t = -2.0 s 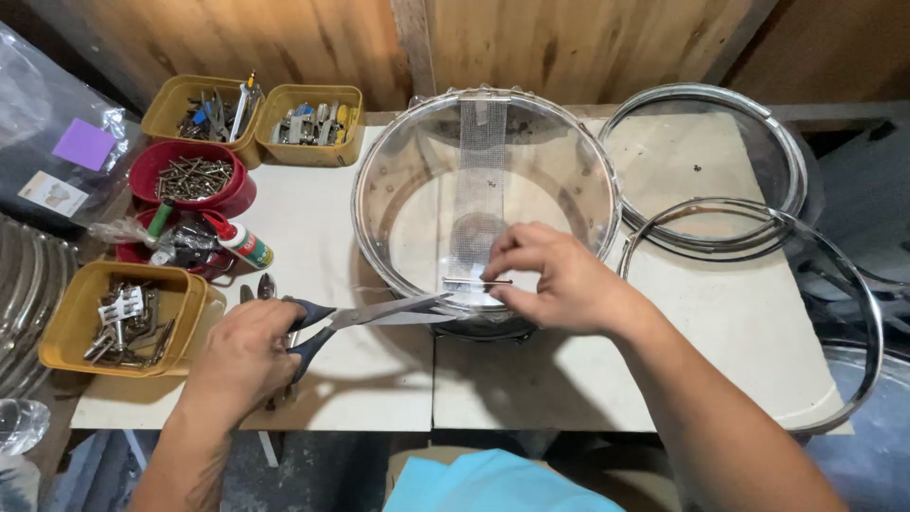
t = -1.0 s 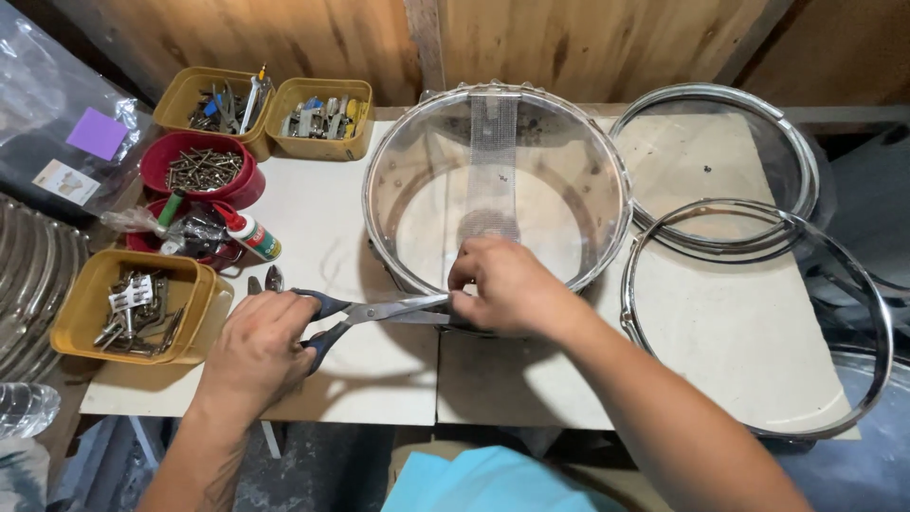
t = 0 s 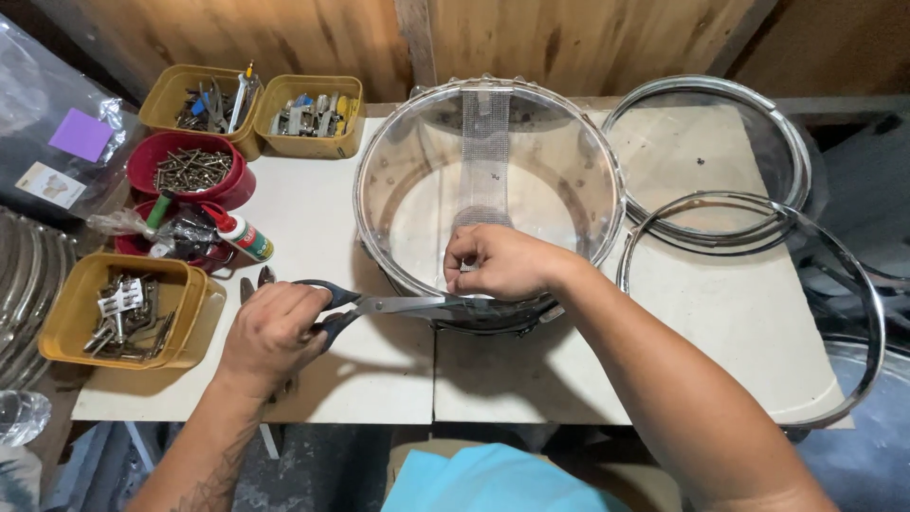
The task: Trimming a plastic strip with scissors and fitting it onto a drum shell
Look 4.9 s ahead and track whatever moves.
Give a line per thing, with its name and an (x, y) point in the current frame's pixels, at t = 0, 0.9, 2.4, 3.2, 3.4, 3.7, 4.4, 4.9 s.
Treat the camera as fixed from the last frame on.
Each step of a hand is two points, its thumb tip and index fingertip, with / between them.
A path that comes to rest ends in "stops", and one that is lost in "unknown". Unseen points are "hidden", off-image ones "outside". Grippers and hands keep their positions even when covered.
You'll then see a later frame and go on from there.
dark-handled scissors: (370, 304) (377, 301) (369, 302) (394, 306) (408, 303) (404, 303) (377, 295) (392, 292)
left hand: (331, 322)/(325, 300) (327, 322)/(333, 300) (310, 333)/(327, 300) (338, 341)/(349, 312) (359, 338)/(372, 304) (351, 328)/(366, 301) (313, 317)/(331, 298) (339, 303)/(351, 288)
right hand: (450, 287)/(455, 288) (445, 285)/(454, 285) (455, 321)/(463, 307) (437, 298)/(446, 296) (438, 294)/(446, 293) stops

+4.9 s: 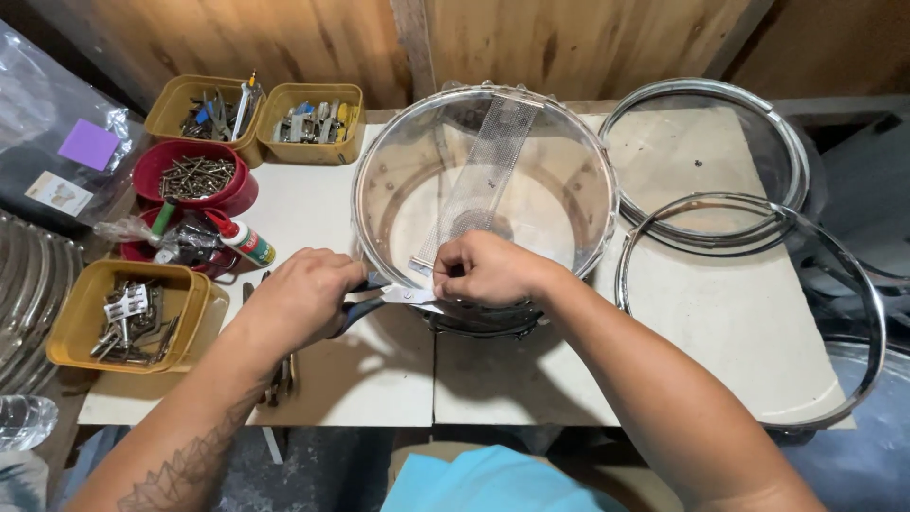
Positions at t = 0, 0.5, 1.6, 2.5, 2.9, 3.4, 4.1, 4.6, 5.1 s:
dark-handled scissors: (392, 294) (372, 292) (368, 289) (378, 296) (379, 295) (383, 301) (400, 304) (403, 299) (411, 299)
left hand: (340, 306)/(352, 291) (306, 314)/(327, 291) (304, 308)/(320, 288) (316, 314)/(332, 297) (315, 320)/(333, 299) (315, 332)/(337, 309) (340, 332)/(350, 317) (342, 321)/(361, 303) (354, 328)/(365, 313)
right hand: (442, 292)/(445, 292) (438, 287)/(442, 290) (436, 287)/(443, 288) (437, 282)/(442, 284) (437, 291)/(435, 286) (490, 311)/(486, 296) (536, 299)/(532, 294) (449, 308)/(450, 296) (442, 300)/(442, 291)

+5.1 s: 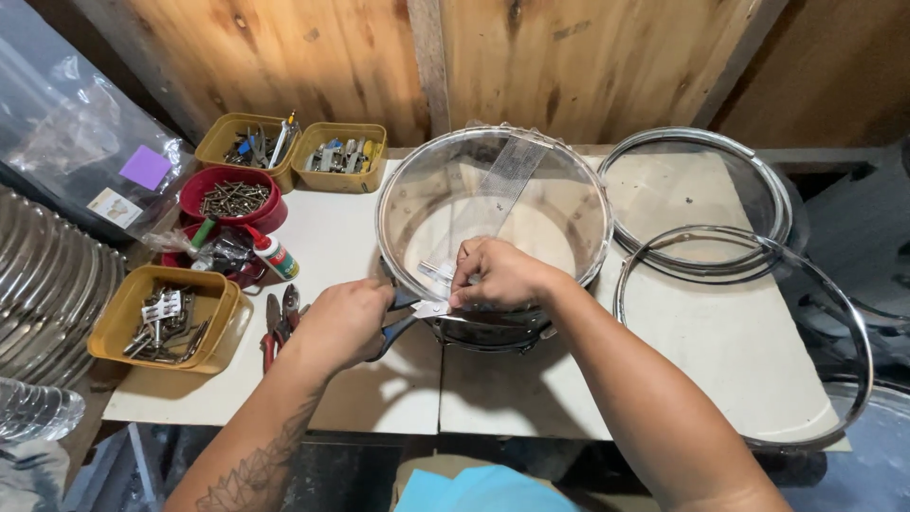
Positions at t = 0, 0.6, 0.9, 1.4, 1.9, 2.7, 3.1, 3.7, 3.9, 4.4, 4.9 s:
dark-handled scissors: (422, 307) (413, 308) (411, 305) (414, 304) (405, 303) (415, 308) (383, 292) (397, 292) (396, 296) (403, 302) (408, 307)
left hand: (369, 331)/(380, 318) (360, 330)/(376, 311) (358, 328)/(369, 312) (360, 321)/(373, 305) (351, 322)/(357, 311) (361, 328)/(362, 319) (332, 315)/(343, 296) (341, 310)/(354, 302) (340, 312)/(349, 304) (348, 317)/(362, 309) (349, 329)/(355, 322)
right hand: (451, 306)/(451, 299) (432, 297)/(434, 292) (435, 286)/(433, 280) (433, 288)/(433, 283) (435, 287)/(434, 281) (439, 283)/(438, 280) (434, 315)/(434, 287) (435, 292)/(438, 291) (434, 290)/(438, 290) (437, 284)/(441, 287) (435, 281)/(439, 282)

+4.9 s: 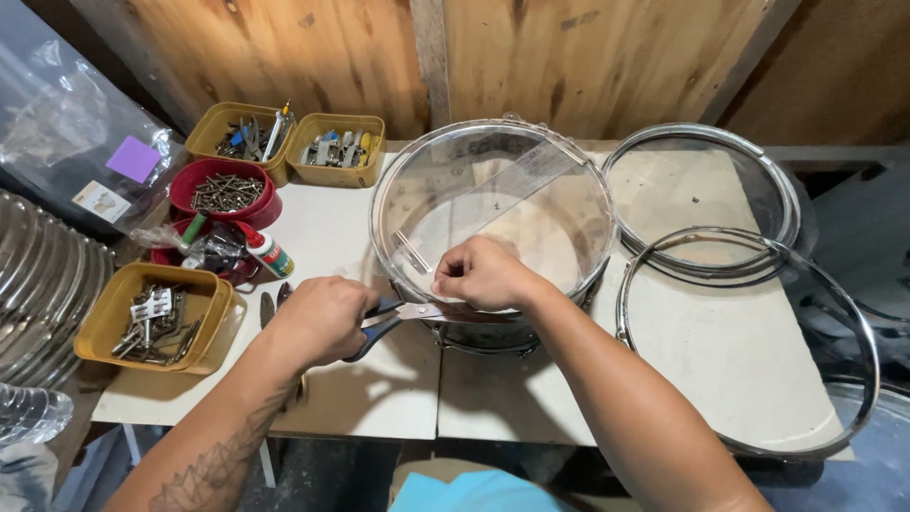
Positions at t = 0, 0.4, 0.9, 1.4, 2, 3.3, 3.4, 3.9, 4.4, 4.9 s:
dark-handled scissors: (408, 310) (391, 303) (402, 303) (396, 306) (373, 294) (388, 300) (396, 304) (373, 295) (384, 295) (383, 301)
left hand: (347, 333)/(353, 325) (334, 323)/(347, 310) (343, 316)/(355, 310) (338, 328)/(350, 318) (332, 320)/(335, 299) (335, 315)/(343, 306) (344, 319)/(349, 310) (320, 309)/(333, 300) (331, 305)/(346, 300) (328, 312)/(340, 305)
right hand: (436, 283)/(440, 285) (425, 323)/(433, 308) (434, 303)/(437, 303) (435, 298)/(439, 301) (438, 294)/(442, 299) (437, 285)/(444, 292) (438, 284)/(445, 292) (436, 313)/(442, 305) (438, 303)/(439, 299) (441, 297)/(445, 299)

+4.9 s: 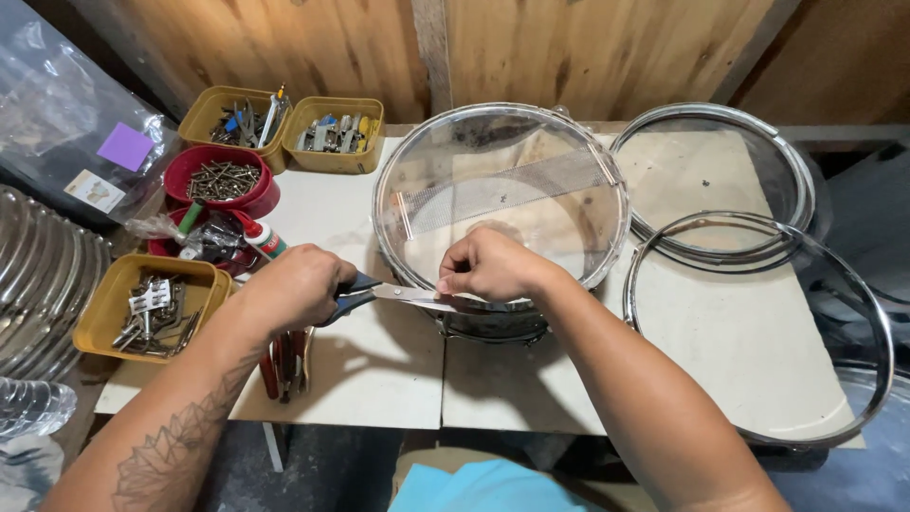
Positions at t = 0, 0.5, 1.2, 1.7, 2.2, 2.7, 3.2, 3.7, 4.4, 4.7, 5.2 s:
dark-handled scissors: (385, 292) (380, 291) (392, 291) (387, 289) (381, 289) (379, 293) (391, 293) (412, 299) (379, 294) (400, 296) (409, 301)
left hand: (329, 304)/(341, 296) (325, 307)/(336, 297) (333, 300)/(347, 294) (326, 306)/(348, 293) (326, 307)/(336, 293) (326, 313)/(329, 303) (335, 308)/(337, 300) (358, 315)/(358, 306) (322, 312)/(330, 306) (346, 312)/(353, 303) (357, 321)/(358, 312)

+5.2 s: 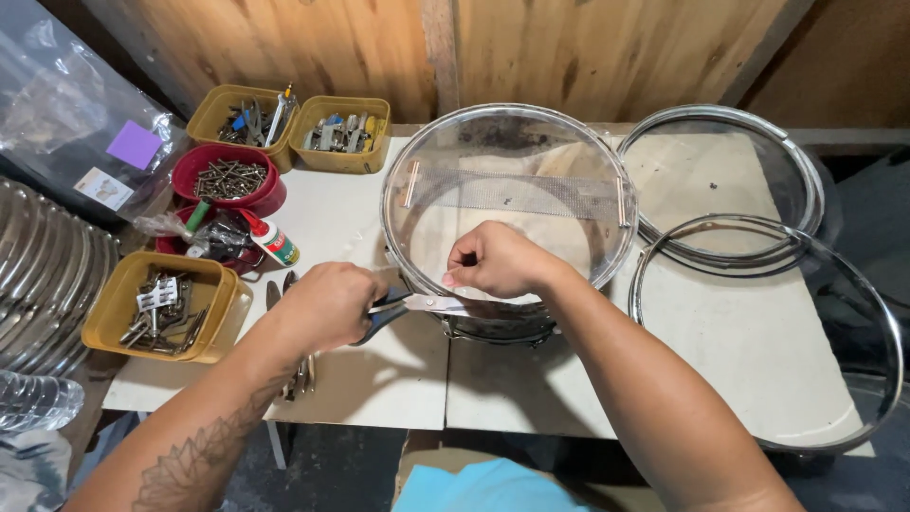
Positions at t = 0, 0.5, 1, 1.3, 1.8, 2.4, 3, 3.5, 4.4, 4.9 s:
dark-handled scissors: (415, 302) (392, 301) (397, 299) (401, 304) (408, 302) (420, 305) (418, 307) (384, 295) (411, 298) (416, 305)
left hand: (363, 321)/(364, 311) (332, 325)/(337, 315) (337, 320)/(347, 307) (343, 331)/(352, 316) (346, 322)/(359, 311) (359, 327)/(364, 317) (366, 334)/(369, 325) (326, 319)/(333, 307) (377, 340)/(366, 311) (362, 325)/(363, 315)
right hand: (453, 279)/(455, 280) (527, 279)/(524, 277) (513, 313)/(516, 300) (497, 312)/(496, 300) (458, 307)/(458, 302) (468, 281)/(470, 285) (464, 267)/(468, 270) (447, 295)/(452, 295) (451, 289)/(452, 294) (461, 278)/(458, 282)

